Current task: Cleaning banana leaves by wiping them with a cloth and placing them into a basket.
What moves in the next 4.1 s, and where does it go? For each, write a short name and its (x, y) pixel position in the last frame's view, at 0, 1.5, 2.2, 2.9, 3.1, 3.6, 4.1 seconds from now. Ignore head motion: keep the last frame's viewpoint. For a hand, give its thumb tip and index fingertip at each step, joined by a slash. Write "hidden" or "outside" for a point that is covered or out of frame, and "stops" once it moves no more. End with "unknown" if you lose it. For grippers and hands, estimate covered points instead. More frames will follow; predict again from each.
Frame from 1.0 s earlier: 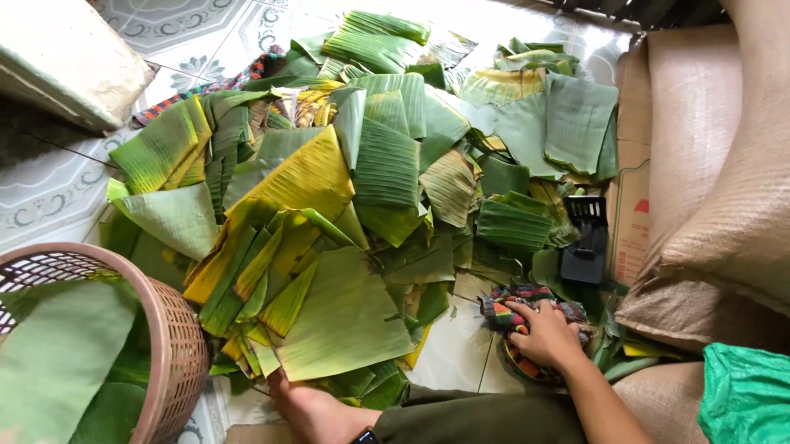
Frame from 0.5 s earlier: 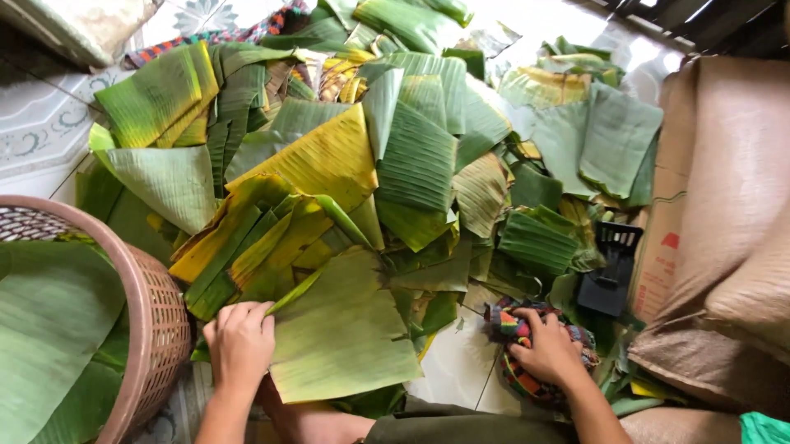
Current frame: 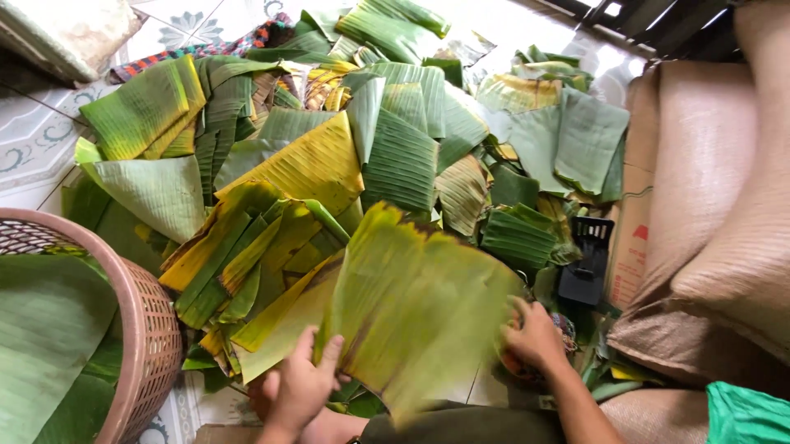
broad yellow-green banana leaf piece: (413, 311) (406, 302) (408, 315) outside outside stops
multicolored patterned cloth: (543, 345) (405, 350) (400, 370) (507, 349) stops
narrow yellow banana leaf piece: (286, 323) (286, 323) (286, 323) (286, 323) (286, 323) (313, 309) (373, 440)
left hand: (341, 341)/(334, 338) (341, 376)/(355, 363) (331, 380)/(345, 379) outside (238, 359)/(229, 336) (263, 314)/(267, 305) (348, 378)/(365, 372)
right hand: (510, 321)/(516, 300) (419, 368)/(413, 363) (409, 392)/(392, 367) (475, 363)/(491, 321) (474, 360)/(493, 321) (470, 360)/(490, 321) (385, 407)/(400, 369)

